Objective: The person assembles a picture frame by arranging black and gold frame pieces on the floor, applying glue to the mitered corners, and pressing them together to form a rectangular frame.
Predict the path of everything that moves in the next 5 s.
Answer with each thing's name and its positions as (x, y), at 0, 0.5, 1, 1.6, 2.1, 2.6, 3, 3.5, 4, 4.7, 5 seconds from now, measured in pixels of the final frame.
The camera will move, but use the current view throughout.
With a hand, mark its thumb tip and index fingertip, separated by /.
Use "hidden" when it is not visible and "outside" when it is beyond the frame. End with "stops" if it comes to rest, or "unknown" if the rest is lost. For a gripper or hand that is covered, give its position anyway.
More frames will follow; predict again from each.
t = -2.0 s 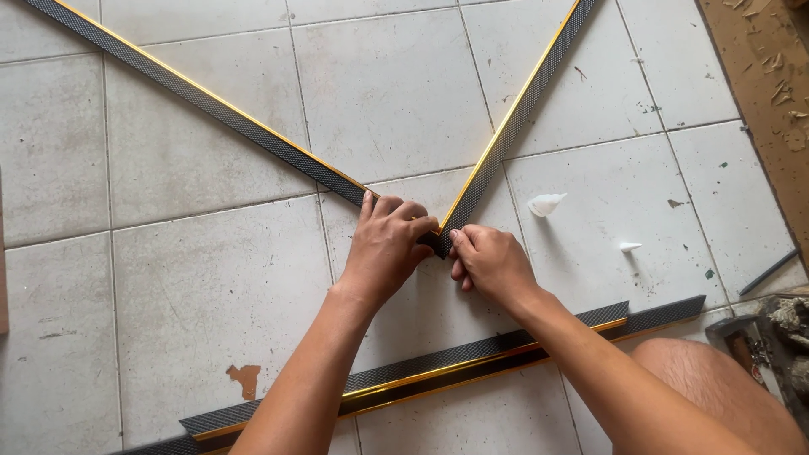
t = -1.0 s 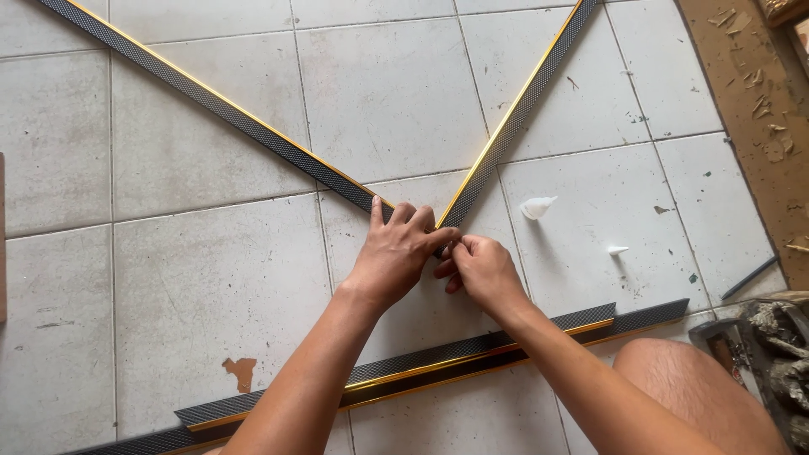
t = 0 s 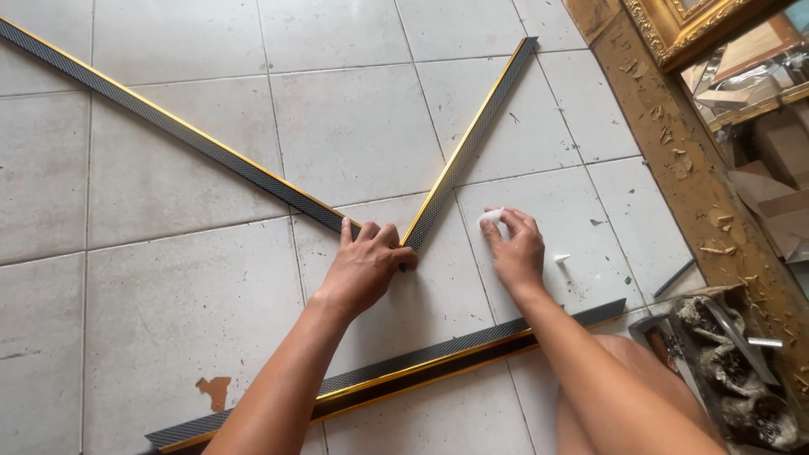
small white glue bottle: (493, 220) (434, 291) (426, 287) (426, 287) (426, 286) (428, 286) (427, 286) (426, 286) (491, 229) stops
right hand: (485, 221)/(491, 211) (432, 301)/(438, 295) (424, 296)/(435, 293) (422, 293)/(434, 292) (422, 293)/(432, 293) (423, 293)/(433, 302) (422, 293)/(433, 302) (423, 293)/(432, 301) (481, 234)/(485, 224) (382, 351)/(414, 346) (379, 345)/(410, 342)

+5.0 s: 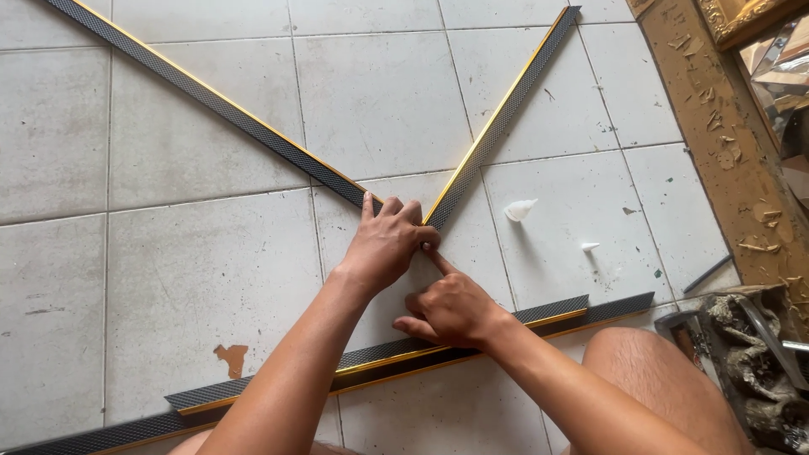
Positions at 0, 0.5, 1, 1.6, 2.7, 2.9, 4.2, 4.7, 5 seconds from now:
L-shaped black and gold frame section: (300, 158) (299, 159) (298, 159) (303, 160) (304, 148) (303, 151) (329, 126) (335, 107) (349, 103)
left hand: (417, 242)/(431, 247) (418, 243)/(430, 248) (417, 244)/(430, 248) (425, 244)/(431, 230) (404, 230)/(375, 214) (374, 201)/(348, 208) (384, 194)/(367, 164) (413, 186)/(369, 128) (415, 191)/(376, 122)
right hand: (396, 322)/(428, 321) (394, 322)/(425, 317) (413, 295)/(435, 308) (496, 221)/(468, 252) (482, 193)/(451, 187) (479, 196)/(450, 189) (470, 214)/(459, 196) (454, 246)/(456, 215) (445, 267)/(451, 233)

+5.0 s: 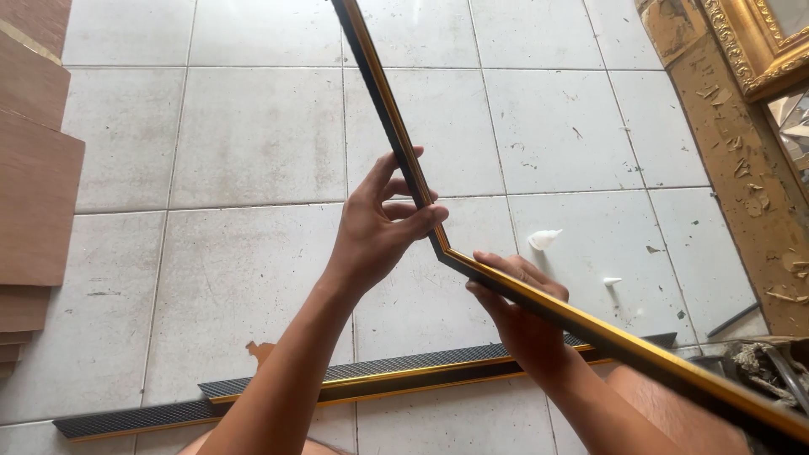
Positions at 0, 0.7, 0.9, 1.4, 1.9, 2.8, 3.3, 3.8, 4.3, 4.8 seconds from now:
L-shaped black and gold frame section: (394, 130) (418, 131) (416, 126) (426, 124) (410, 115) (422, 120) stops
small white glue bottle: (542, 240) (542, 240) (542, 240) (542, 240) (540, 235) (501, 245) stops
left hand: (447, 211)/(416, 148) (456, 214)/(440, 141) (452, 205)/(437, 129) (455, 210)/(441, 124) (444, 201)/(429, 116) (451, 209)/(442, 126) stops
right hand: (468, 285)/(476, 253) (462, 302)/(478, 267) (459, 297)/(476, 259) (495, 272)/(499, 249) (526, 235)/(533, 223) (486, 263)/(483, 267) stops

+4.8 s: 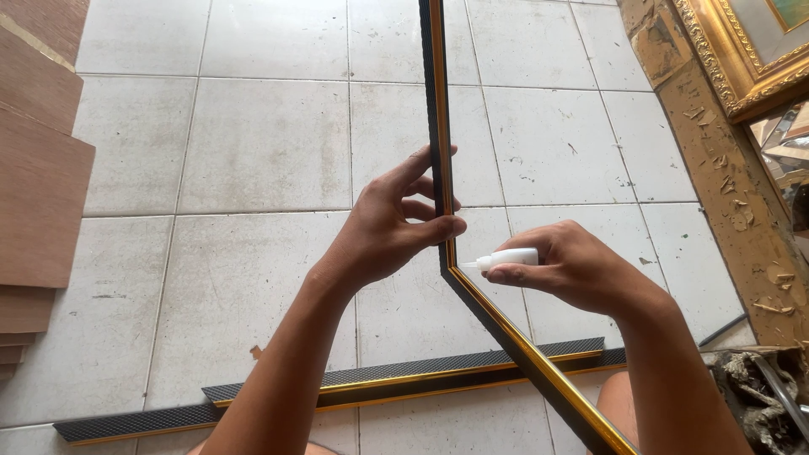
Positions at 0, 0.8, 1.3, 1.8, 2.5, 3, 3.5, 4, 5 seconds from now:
L-shaped black and gold frame section: (440, 139) (427, 130) (422, 129) (419, 128) (417, 143) (446, 153) (478, 160) (468, 149) (484, 141)
small white glue bottle: (508, 259) (546, 235) (539, 241) (539, 241) hidden hidden hidden hidden (516, 230)
left hand: (465, 224)/(458, 147) (457, 211)/(444, 137) (454, 207)/(438, 131) (451, 206)/(434, 130) (467, 206)/(426, 166) (463, 229)/(442, 194) (496, 235)/(490, 193) (472, 202)/(471, 190) (398, 191)/(396, 191)
right hand: (489, 276)/(490, 284) (537, 239)/(542, 231) (565, 242)/(586, 219) (474, 306)/(468, 284) (533, 235)/(515, 233) (532, 238)/(518, 236) (526, 224)/(514, 228) (492, 230)/(498, 198) (501, 240)/(505, 235)

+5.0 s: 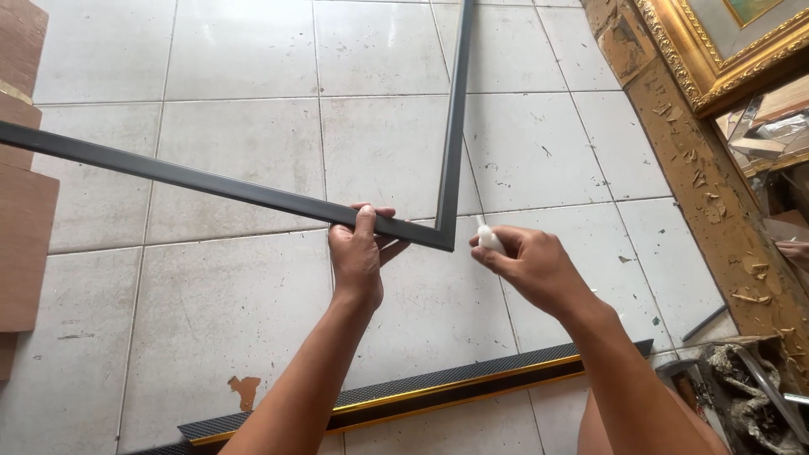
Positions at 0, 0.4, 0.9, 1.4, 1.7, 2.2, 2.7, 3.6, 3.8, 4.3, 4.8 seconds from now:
L-shaped black and gold frame section: (453, 152) (459, 160) (458, 164) (457, 163) (458, 163) (459, 162) (460, 160) (486, 160) (490, 161) (437, 166) (336, 173)
small white glue bottle: (489, 240) (484, 255) (478, 258) (476, 257) (479, 259) (482, 260) (496, 248) (541, 244) stops
left hand: (369, 208)/(368, 207) (370, 216)/(367, 216) (374, 215)/(371, 215) (373, 215)/(370, 214) (373, 216)/(370, 215) (374, 214)/(370, 214) (374, 214)/(371, 214) (428, 222)/(428, 216) (452, 229)/(443, 192) (414, 225)/(409, 226) (392, 229)/(393, 225)
right hand: (474, 251)/(480, 245) (467, 268)/(471, 259) (461, 269)/(467, 259) (460, 268)/(466, 259) (462, 271)/(469, 263) (465, 274)/(472, 264) (480, 250)/(487, 247) (442, 256)/(450, 223) (466, 240)/(472, 226) (471, 247)/(464, 235) (453, 225)/(435, 213)

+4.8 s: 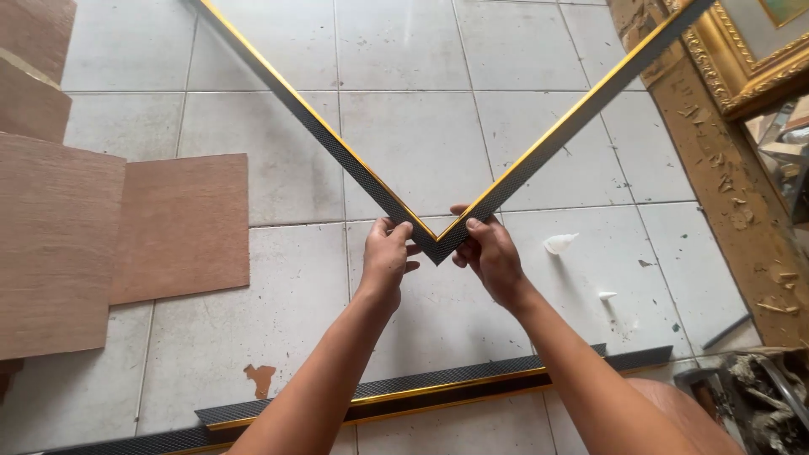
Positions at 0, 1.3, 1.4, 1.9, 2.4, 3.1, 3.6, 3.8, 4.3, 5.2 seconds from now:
L-shaped black and gold frame section: (354, 167) (333, 147) stops
small plywood sheet: (181, 227) (181, 227) (181, 227) (65, 213) outside outside stops
long black and gold frame strip: (377, 408) (377, 408) (377, 408) (377, 408) (377, 408) (377, 408) (377, 408) (377, 408) (406, 335) (438, 252)
left hand: (410, 224)/(410, 221) (158, 228)/(156, 220) (153, 221)/(158, 211) (17, 243)/(16, 233) outside (241, 177)/(247, 157) (432, 400)/(425, 392) (411, 441)/(413, 439) (419, 418)/(426, 393) (324, 369)/(300, 376)
right hand: (471, 222)/(453, 210) (245, 221)/(264, 212) (215, 219)/(230, 210) (107, 226)/(132, 197) outside (311, 233)/(316, 231) (555, 369)/(546, 354) (521, 394)/(511, 376) (503, 395)/(495, 377) (609, 324)/(608, 310)

